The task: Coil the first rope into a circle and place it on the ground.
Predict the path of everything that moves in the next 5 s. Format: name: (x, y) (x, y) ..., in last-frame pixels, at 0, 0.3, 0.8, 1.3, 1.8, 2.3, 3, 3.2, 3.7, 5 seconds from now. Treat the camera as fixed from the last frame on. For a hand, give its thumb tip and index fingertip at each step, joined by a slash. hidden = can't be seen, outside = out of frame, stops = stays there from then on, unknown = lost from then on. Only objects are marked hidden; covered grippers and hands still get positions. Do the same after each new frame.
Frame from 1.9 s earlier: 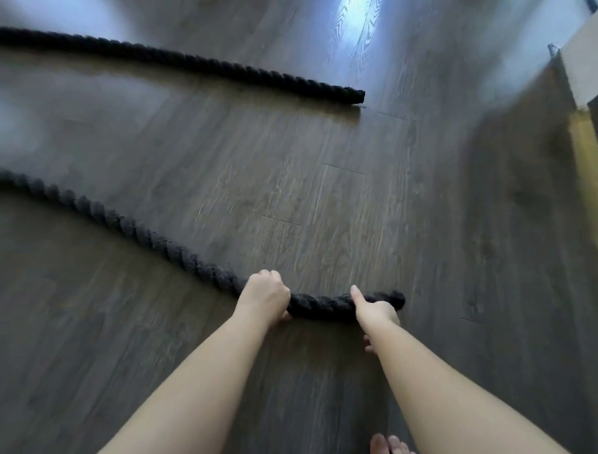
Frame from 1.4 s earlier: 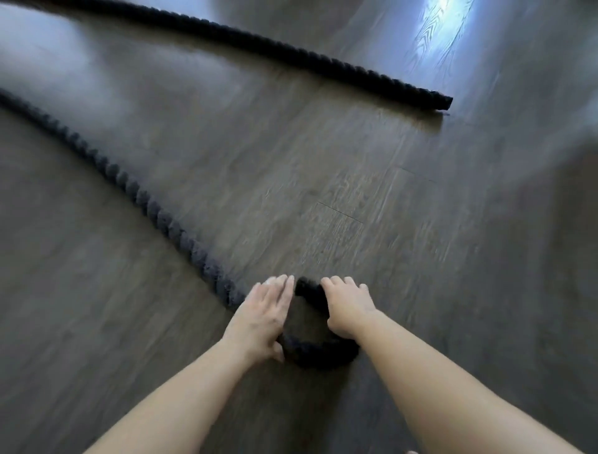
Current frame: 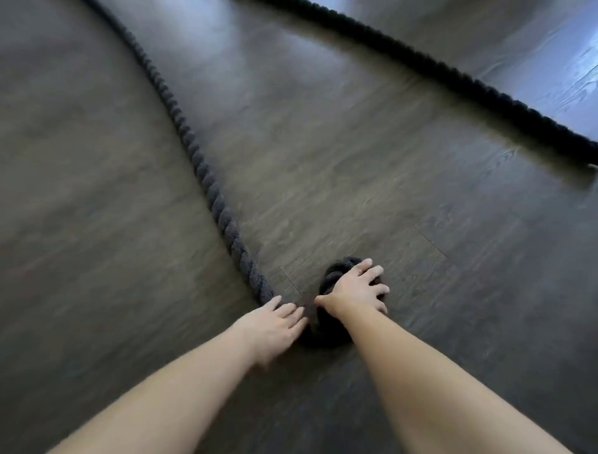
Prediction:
thick black twisted rope: (229, 232) (223, 232) (215, 223) (214, 214) (215, 214) (213, 219) (198, 207) (197, 210) (186, 195) (203, 165)
left hand: (275, 345)/(307, 309) (247, 379)/(254, 326) (259, 302)/(299, 254) (269, 308)/(300, 253) (293, 302)/(276, 272) (287, 289)/(286, 253) (272, 270)/(262, 241) (280, 264)/(261, 238) (244, 258)/(259, 220) (241, 210)/(231, 178)
right hand: (314, 300)/(372, 262) (308, 306)/(353, 251) (307, 297)/(326, 234) (312, 292)/(307, 222) (294, 262)/(309, 215) (301, 243)/(350, 230) (286, 219)/(312, 190) (274, 220)/(316, 202) (272, 221)/(316, 197) (238, 178)/(272, 149)

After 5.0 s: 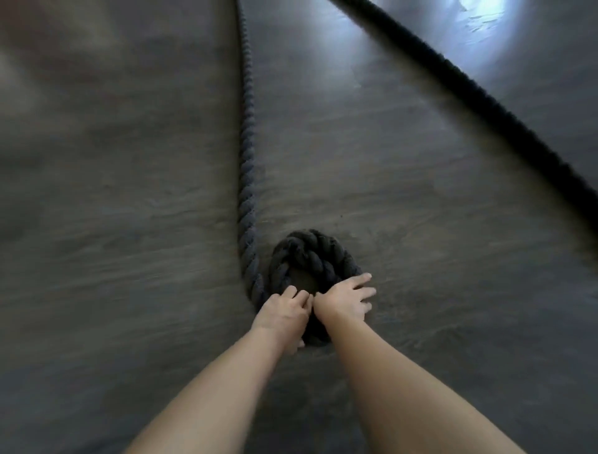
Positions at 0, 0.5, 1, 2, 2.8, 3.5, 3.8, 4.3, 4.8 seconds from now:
thick black twisted rope: (285, 253) (286, 240) (284, 234) (288, 200) (271, 183) (275, 164) (278, 165) (262, 156) (247, 135)
left hand: (304, 338)/(309, 289) (256, 294)/(291, 272) (269, 300)/(284, 257) (244, 255)/(286, 209) (251, 252)/(269, 195) (226, 216)/(276, 176) (223, 211)/(279, 176) (238, 214)/(255, 169) (270, 197)/(250, 157)
right hand: (317, 293)/(372, 276) (324, 286)/(358, 254) (320, 272)/(347, 236) (293, 243)/(330, 221) (290, 227)/(323, 206) (276, 220)/(309, 188) (276, 220)/(309, 188) (278, 199)/(296, 164) (263, 177)/(304, 150)

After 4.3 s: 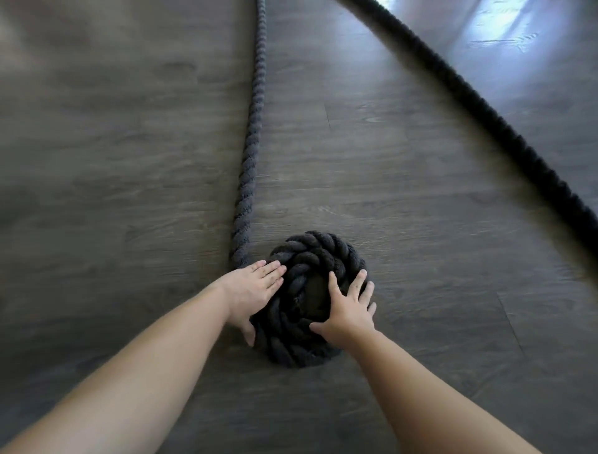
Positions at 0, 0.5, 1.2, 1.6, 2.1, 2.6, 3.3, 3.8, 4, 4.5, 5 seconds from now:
thick black twisted rope: (294, 257) (276, 223) (284, 196) (285, 182) (280, 180) (275, 172) (283, 155) (279, 148) (277, 142) (271, 114) (276, 116)
left hand: (258, 342)/(283, 270) (301, 317)/(277, 252) (330, 274)/(300, 235) (267, 246)/(294, 197) (290, 257)/(284, 201) (303, 251)/(285, 189) (242, 208)/(282, 168) (248, 209)/(278, 165) (261, 206)/(275, 159) (293, 178)/(274, 140) (235, 166)/(275, 140)
right hand: (311, 324)/(336, 271) (293, 284)/(345, 247) (322, 247)/(339, 195) (320, 240)/(331, 186) (322, 230)/(324, 178) (321, 202)/(347, 166) (312, 194)/(344, 170) (312, 179)/(335, 151) (311, 168)/(326, 139) (283, 145)/(324, 134) (283, 155)/(320, 135)

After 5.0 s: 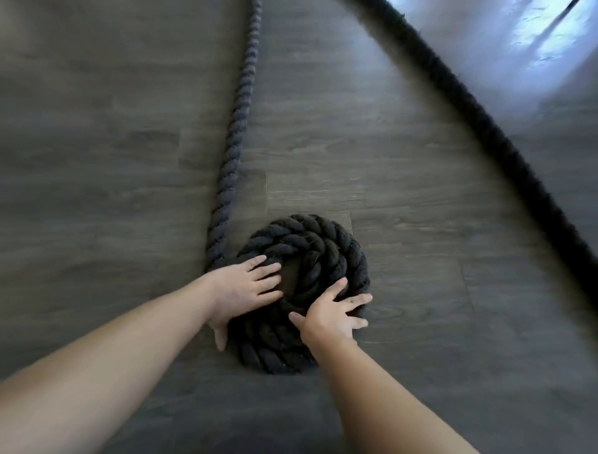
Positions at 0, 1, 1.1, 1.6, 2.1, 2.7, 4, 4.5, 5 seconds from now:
thick black twisted rope: (285, 248) (268, 203) (267, 200) (266, 185) (271, 171) (275, 163) (278, 129) (270, 117) (273, 89)
left hand: (222, 343)/(282, 284) (310, 303)/(291, 226) (313, 299)/(292, 223) (338, 264)/(296, 203) (308, 262)/(307, 197) (253, 240)/(279, 182) (272, 196)/(281, 148) (240, 179)/(261, 124) (281, 155)/(266, 108)
right hand: (292, 312)/(346, 278) (300, 237)/(354, 226) (301, 235)/(352, 222) (305, 210)/(335, 175) (309, 198)/(330, 161) (313, 190)/(326, 152) (295, 156)/(332, 130) (295, 136)/(322, 113) (284, 117)/(336, 116)

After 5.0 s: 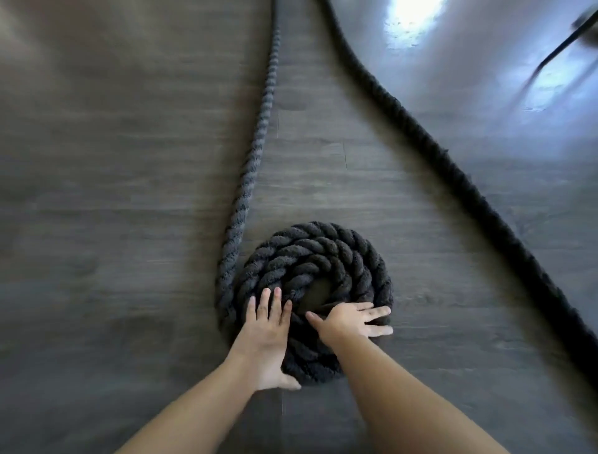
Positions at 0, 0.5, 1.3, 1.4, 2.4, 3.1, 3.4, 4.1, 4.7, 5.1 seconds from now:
thick black twisted rope: (294, 270) (297, 272) (291, 236) (289, 231) (290, 192) (292, 181) (291, 181) (293, 164) (280, 130) (287, 131)
left hand: (304, 381)/(286, 296) (227, 344)/(273, 271) (272, 329)/(267, 259) (279, 325)/(267, 256) (270, 266)/(288, 207) (267, 259)/(303, 198) (266, 258)/(302, 196) (257, 229)/(292, 175) (301, 193)/(285, 145) (270, 187)/(288, 146)
right hand: (308, 309)/(374, 305) (308, 311)/(374, 306) (315, 268)/(359, 234) (317, 262)/(357, 225) (327, 217)/(338, 174) (324, 204)/(333, 163) (326, 202)/(355, 182) (321, 181)/(335, 155) (316, 150)/(347, 144) (302, 153)/(350, 153)

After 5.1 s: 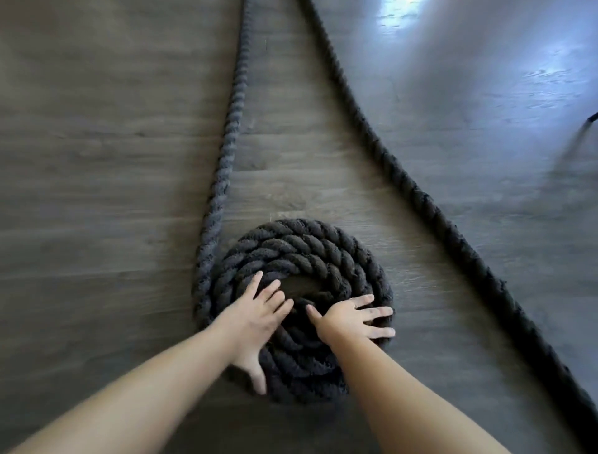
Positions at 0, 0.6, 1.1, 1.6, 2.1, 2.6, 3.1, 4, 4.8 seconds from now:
thick black twisted rope: (285, 270) (286, 266) (282, 253) (272, 236) (272, 218) (273, 195) (269, 180) (265, 161) (262, 146)
left hand: (266, 391)/(288, 292) (218, 374)/(279, 287) (231, 364)/(274, 276) (259, 348)/(277, 258) (294, 321)/(283, 241) (323, 281)/(287, 218) (262, 228)/(286, 199) (260, 248)/(280, 184) (222, 218)/(268, 166)
right hand: (308, 301)/(376, 297) (306, 310)/(374, 295) (306, 297)/(367, 269) (307, 268)/(356, 230) (311, 243)/(344, 196) (311, 211)/(324, 164) (307, 191)/(312, 146) (281, 178)/(339, 162) (280, 170)/(328, 144)

